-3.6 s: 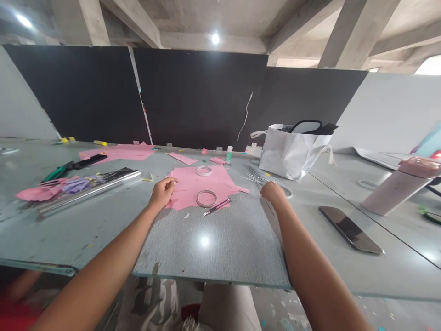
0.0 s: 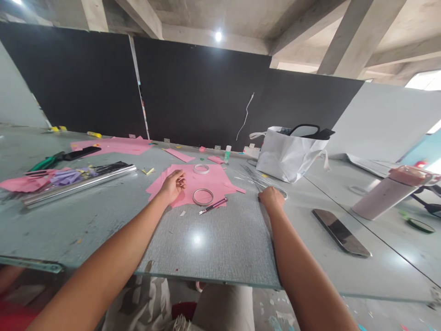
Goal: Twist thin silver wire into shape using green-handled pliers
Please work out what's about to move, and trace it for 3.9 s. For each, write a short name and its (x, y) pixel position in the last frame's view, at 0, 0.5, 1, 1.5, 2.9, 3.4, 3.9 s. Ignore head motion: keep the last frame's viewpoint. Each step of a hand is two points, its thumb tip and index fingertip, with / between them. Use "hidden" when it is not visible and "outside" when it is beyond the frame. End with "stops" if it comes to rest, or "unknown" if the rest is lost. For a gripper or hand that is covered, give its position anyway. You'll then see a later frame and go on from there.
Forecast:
black smartphone: (341, 232) (341, 232) (333, 227) (335, 226) (341, 227) (302, 235) (258, 247)
left hand: (186, 170)/(180, 174) (186, 170)/(180, 174) (188, 170)/(185, 172) (186, 169)/(185, 169) stops
right hand: (264, 196)/(264, 195) (265, 192)/(262, 192) (335, 221)/(342, 221) (346, 226)/(347, 227) (345, 227)/(347, 227) (301, 248)/(310, 225) (253, 247)/(260, 226)

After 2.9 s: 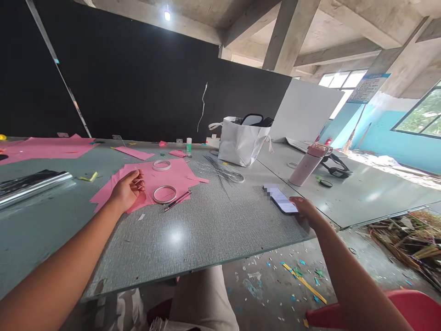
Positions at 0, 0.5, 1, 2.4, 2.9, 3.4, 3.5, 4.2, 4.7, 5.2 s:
black smartphone: (281, 200) (254, 213) (221, 233) stops
right hand: (284, 198)/(285, 198) (255, 224)/(260, 203) (216, 235)/(222, 214) (231, 225)/(220, 217) (232, 227)/(221, 219) (233, 227)/(222, 223) (233, 227)/(222, 222) (238, 230)/(225, 224) (241, 232)/(228, 224) (237, 237)/(231, 225)

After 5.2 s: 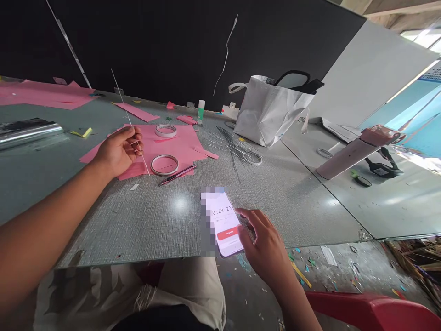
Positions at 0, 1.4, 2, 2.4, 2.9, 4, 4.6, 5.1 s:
black smartphone: (225, 222) (314, 203) (316, 206) stops
thin silver wire: (130, 122) (128, 133) (137, 144) (152, 153) (150, 150) (138, 131) (138, 127) (136, 121)
thin silver wire: hidden hidden hidden (228, 153) (226, 161) (157, 138) (149, 132) (142, 121)
left hand: (137, 129)/(137, 132) (130, 134)/(132, 135) (137, 136)/(140, 140) (155, 147)/(155, 150) (151, 145)/(152, 148) (152, 138)/(152, 141) (149, 134)/(149, 137) (147, 134)/(148, 139)
right hand: (240, 226)/(234, 211) (312, 210)/(325, 202) (211, 151)/(208, 151) (230, 160)/(236, 163) (226, 161)/(227, 165) (167, 163)/(165, 150) (164, 163)/(162, 156) (161, 165)/(158, 157)

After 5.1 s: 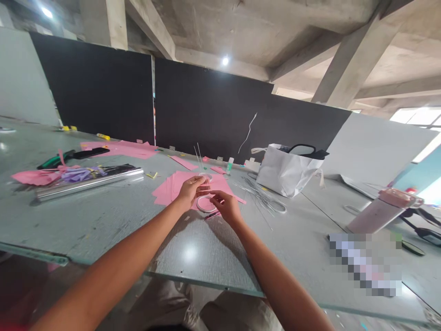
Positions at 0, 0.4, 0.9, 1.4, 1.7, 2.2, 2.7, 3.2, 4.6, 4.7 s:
thin silver wire: (204, 169) (204, 169) (201, 169) (198, 172) (196, 171) (197, 172) (196, 172) (194, 171) stops
left hand: (206, 177)/(205, 180) (208, 176)/(206, 178) (205, 174)/(200, 170) (201, 177)/(197, 175) (198, 171)/(194, 171) (201, 174)/(196, 172) (202, 174)/(197, 172) (200, 172)/(194, 172) (192, 166)/(187, 168) (192, 166)/(188, 168)
right hand: (210, 200)/(208, 194) (207, 202)/(205, 199) (211, 200)/(208, 200) (210, 202)/(208, 202) (212, 198)/(210, 192) (213, 197)/(211, 195) (215, 198)/(216, 198) (214, 194)/(215, 195) (225, 189)/(224, 193) (224, 189)/(223, 193)

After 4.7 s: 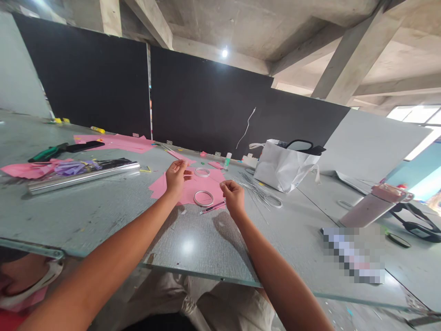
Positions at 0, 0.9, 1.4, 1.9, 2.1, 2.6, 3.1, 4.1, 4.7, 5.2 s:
thin silver wire: (189, 164) (208, 180) (211, 182) (212, 183) (212, 181) (207, 171) (195, 178) (212, 180) (216, 184) (205, 187)
thin silver wire: (189, 164) (208, 180) (211, 182) (212, 183) (212, 181) (205, 160) (195, 178) (212, 180) (212, 163) (203, 157)
left hand: (188, 160)/(184, 163) (212, 181)/(211, 179) (216, 184)/(213, 185) (216, 183)/(212, 187) (215, 181)/(213, 176) (210, 181)/(212, 173) (216, 186)/(214, 187) (216, 181)/(215, 183) (216, 186)/(220, 187) (217, 189)/(221, 184)
right hand: (221, 184)/(220, 188) (219, 183)/(218, 188) (217, 184)/(217, 188) (218, 186)/(215, 191) (223, 182)/(221, 186) (223, 182)/(224, 187) (217, 188)/(218, 190) (217, 183)/(217, 186) (234, 179)/(235, 185) (225, 183)/(226, 187)

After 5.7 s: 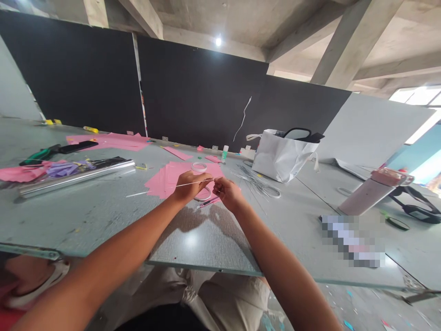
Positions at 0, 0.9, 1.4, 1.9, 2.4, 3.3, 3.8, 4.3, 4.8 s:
thin silver wire: (189, 185) (211, 175) (207, 168) (209, 169) (209, 174) (209, 173) (195, 175) (208, 171) (208, 176)
thin silver wire: (189, 185) (211, 175) (207, 168) (209, 169) (209, 174) (209, 173) (195, 175) (208, 171) (208, 176)
left hand: (211, 179)/(212, 179) (218, 173)/(215, 177) (216, 173)/(212, 170) (210, 178)/(208, 175) (211, 171)/(208, 173) (213, 176)/(212, 172) (214, 178)/(213, 178) (211, 171)/(211, 173) (212, 176)/(212, 178)
right hand: (215, 179)/(219, 185) (218, 175)/(220, 180) (223, 174)/(226, 180) (223, 174)/(227, 181) (215, 177)/(217, 182) (217, 176)/(219, 182) (214, 177)/(217, 183) (218, 174)/(214, 177) (215, 173)/(216, 183)

